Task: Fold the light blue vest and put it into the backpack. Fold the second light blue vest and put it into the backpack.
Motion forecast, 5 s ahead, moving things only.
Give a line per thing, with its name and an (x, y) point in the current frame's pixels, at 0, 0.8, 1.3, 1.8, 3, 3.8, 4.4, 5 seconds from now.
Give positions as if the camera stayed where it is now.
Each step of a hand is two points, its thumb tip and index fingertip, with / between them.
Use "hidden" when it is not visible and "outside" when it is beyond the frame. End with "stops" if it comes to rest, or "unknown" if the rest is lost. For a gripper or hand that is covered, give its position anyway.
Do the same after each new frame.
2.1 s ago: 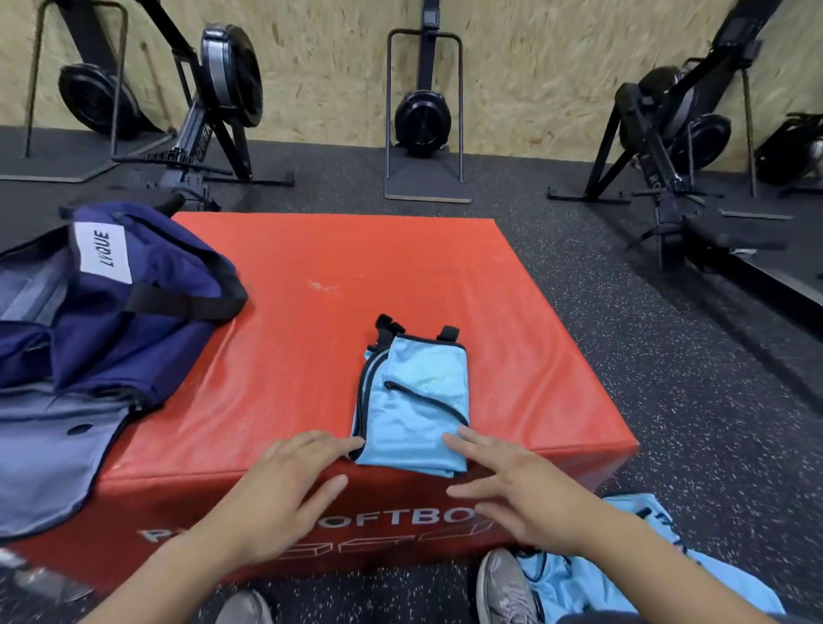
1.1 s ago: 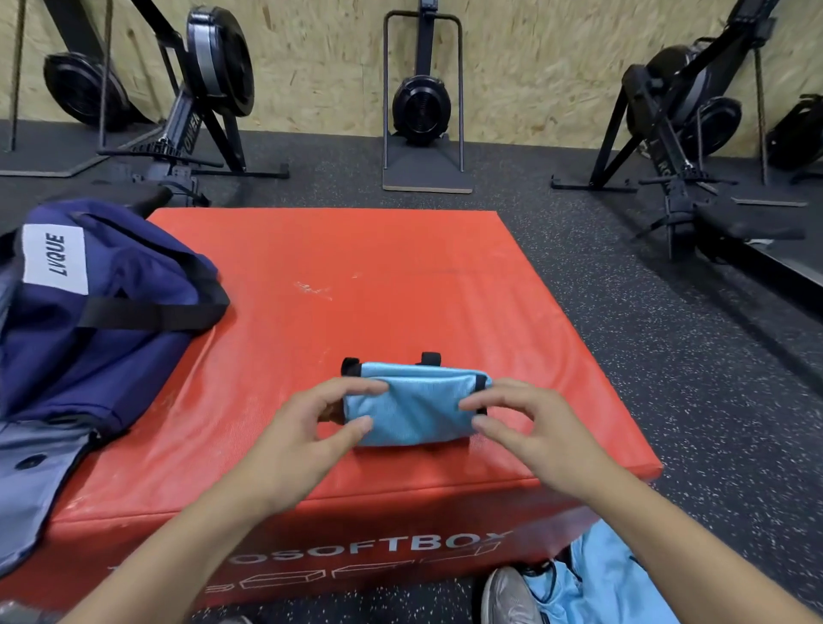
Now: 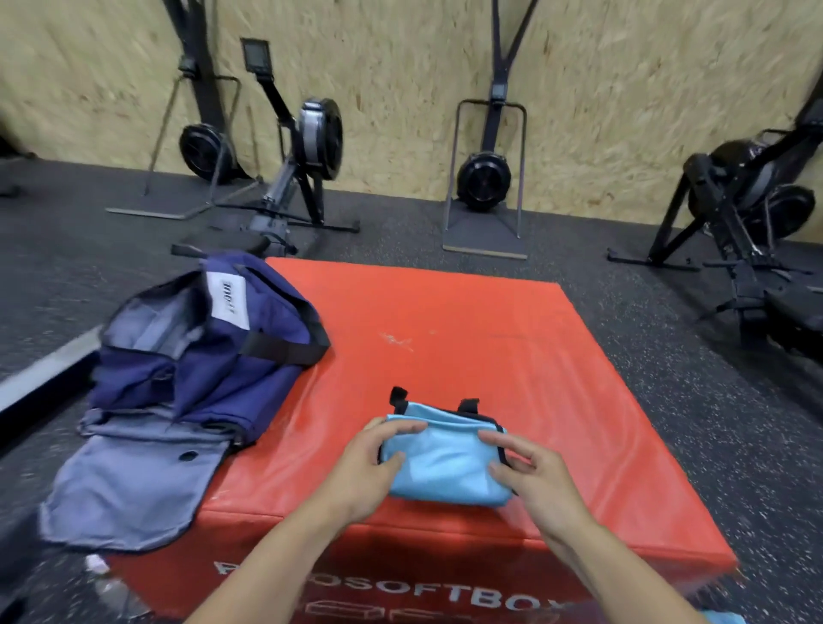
light blue vest with black trim: (445, 457) (83, 289) (194, 321) (164, 369) (125, 421) (107, 441) hidden hidden
left hand: (397, 465)/(427, 431) (25, 296)/(75, 262) (178, 348)/(195, 320) (151, 385)/(176, 352) (138, 449)/(145, 406) (370, 470)/(377, 399) outside/(763, 602) outside
right hand: (488, 474)/(478, 441) (161, 318)/(137, 285) (248, 318)/(232, 306) (223, 378)/(210, 354) (168, 445)/(172, 406) (411, 493)/(419, 412) outside outside

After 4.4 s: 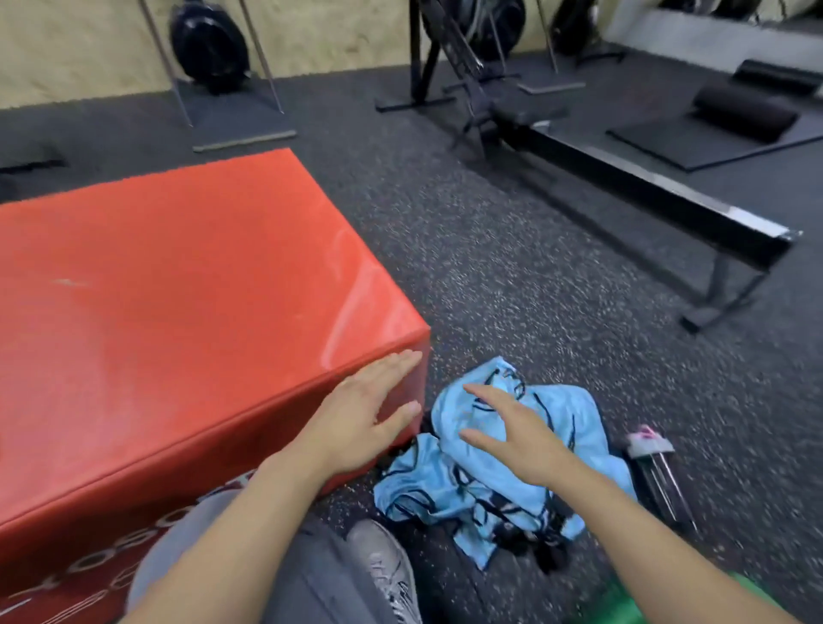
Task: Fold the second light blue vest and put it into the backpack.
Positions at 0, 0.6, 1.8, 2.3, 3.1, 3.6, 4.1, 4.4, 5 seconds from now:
light blue vest with black trim: (486, 431) (486, 431) (506, 427) (552, 388) outside hidden hidden hidden hidden
left hand: (417, 404)/(419, 353) (459, 400)/(462, 367) (484, 402)/(491, 366) (569, 295)/(566, 287) unknown
right hand: (462, 431)/(465, 387) (518, 449)/(524, 436) (556, 418)/(554, 411) (583, 313)/(583, 302) unknown

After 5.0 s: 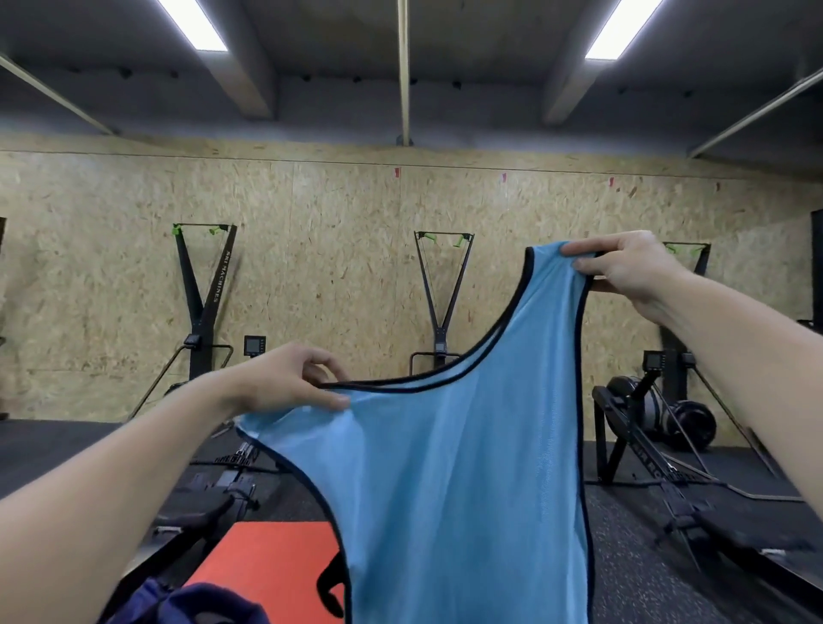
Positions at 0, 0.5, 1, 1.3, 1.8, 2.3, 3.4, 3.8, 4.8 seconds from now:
light blue vest with black trim: (463, 495) (432, 526) (400, 621) outside outside outside outside stops
left hand: (351, 408)/(350, 393) (279, 296)/(291, 289) (266, 339)/(285, 346) (281, 416)/(307, 426) (318, 521)/(339, 525) (350, 572)/(347, 568) (352, 596)/(347, 578) outside outside
right hand: (574, 266)/(563, 254) (585, 291)/(570, 280) (585, 351)/(566, 338) (549, 411)/(531, 402) (492, 522)/(473, 518) (457, 573)/(457, 560) (446, 587)/(453, 575) outside/(415, 620) outside

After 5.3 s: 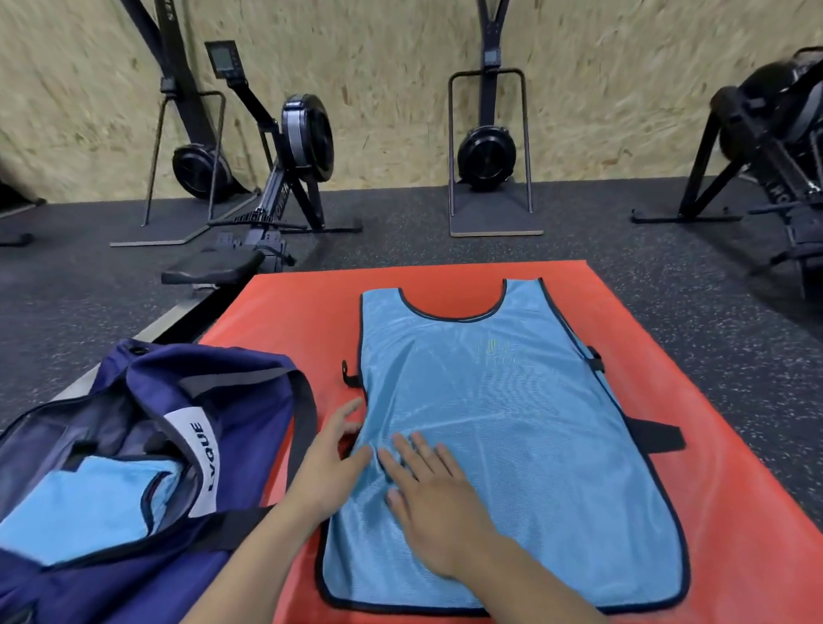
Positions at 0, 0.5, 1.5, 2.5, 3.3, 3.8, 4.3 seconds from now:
left hand: (364, 453)/(365, 406) (345, 458)/(337, 421) outside/(369, 588) (350, 525)/(346, 486) (372, 556)/(359, 543) (340, 518)/(338, 506) (335, 508)/(368, 497)
right hand: (393, 496)/(385, 463) (400, 482)/(397, 456) (683, 614)/(658, 576) (672, 502)/(662, 499) (661, 506)/(661, 513) (656, 499)/(673, 496) (710, 511)/(669, 505)

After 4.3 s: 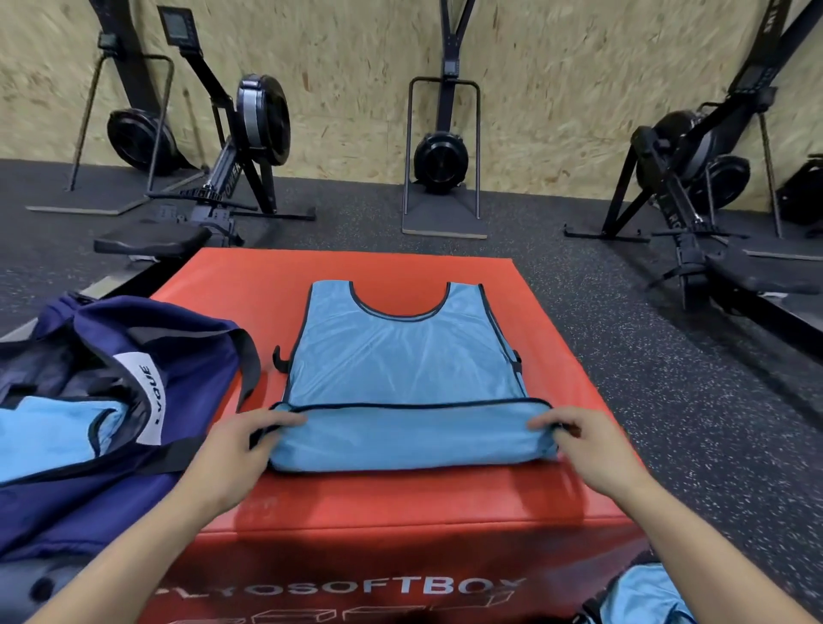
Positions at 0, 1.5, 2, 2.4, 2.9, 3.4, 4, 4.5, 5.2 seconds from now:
light blue vest with black trim: (406, 386) (423, 413) (414, 417) stops
left hand: (274, 436)/(303, 425) (302, 355)/(327, 337) (314, 370)/(329, 341) (357, 373)/(348, 349) (368, 407)/(358, 387) (381, 442)/(369, 419) (372, 466)/(362, 434) (355, 441)/(340, 400) (355, 445)/(342, 405)
right hand: (561, 437)/(532, 430) (537, 355)/(518, 331) (518, 355)/(508, 333) (425, 376)/(433, 352) (402, 419)/(410, 397) (415, 455)/(421, 436) (397, 477)/(404, 442) (468, 420)/(479, 383) (508, 390)/(510, 386)

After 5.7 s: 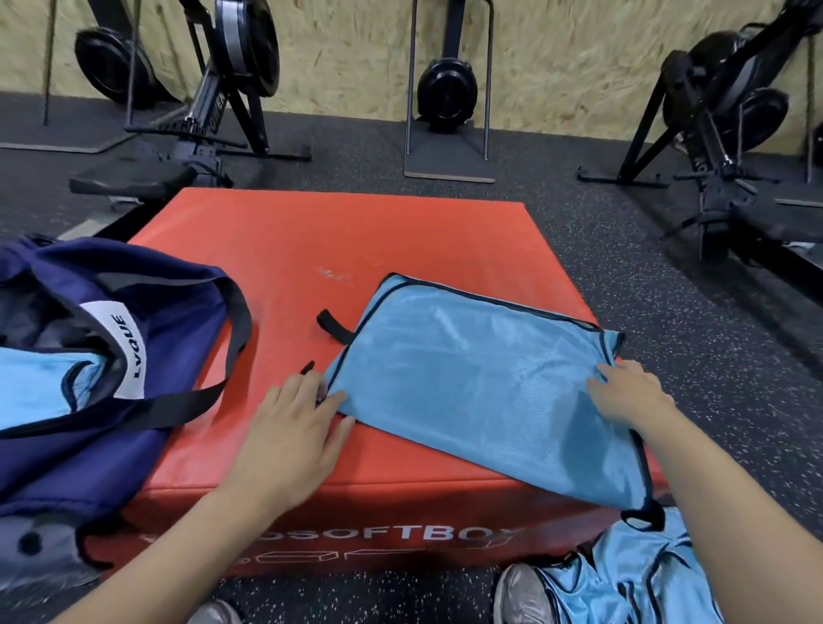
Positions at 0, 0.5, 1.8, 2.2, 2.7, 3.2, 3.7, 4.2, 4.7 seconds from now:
light blue vest with black trim: (486, 383) (460, 373) (417, 365) (417, 365) (414, 362) (416, 409) (424, 369) (416, 389) (428, 391)
left hand: (347, 419)/(339, 403) (344, 349)/(330, 341) (271, 486)/(302, 454) (285, 502)/(310, 461) (313, 489)/(341, 449) (242, 446)/(302, 453) (300, 313)/(320, 297) (310, 380)/(321, 343) (361, 383)/(363, 361)
right hand: (596, 377)/(598, 375) (551, 374)/(557, 345) (562, 487)/(537, 440) (594, 474)/(540, 461) (553, 444)/(518, 441) (559, 469)/(546, 465) (529, 322)/(517, 293) (501, 363)/(491, 342) (376, 383)/(363, 344)

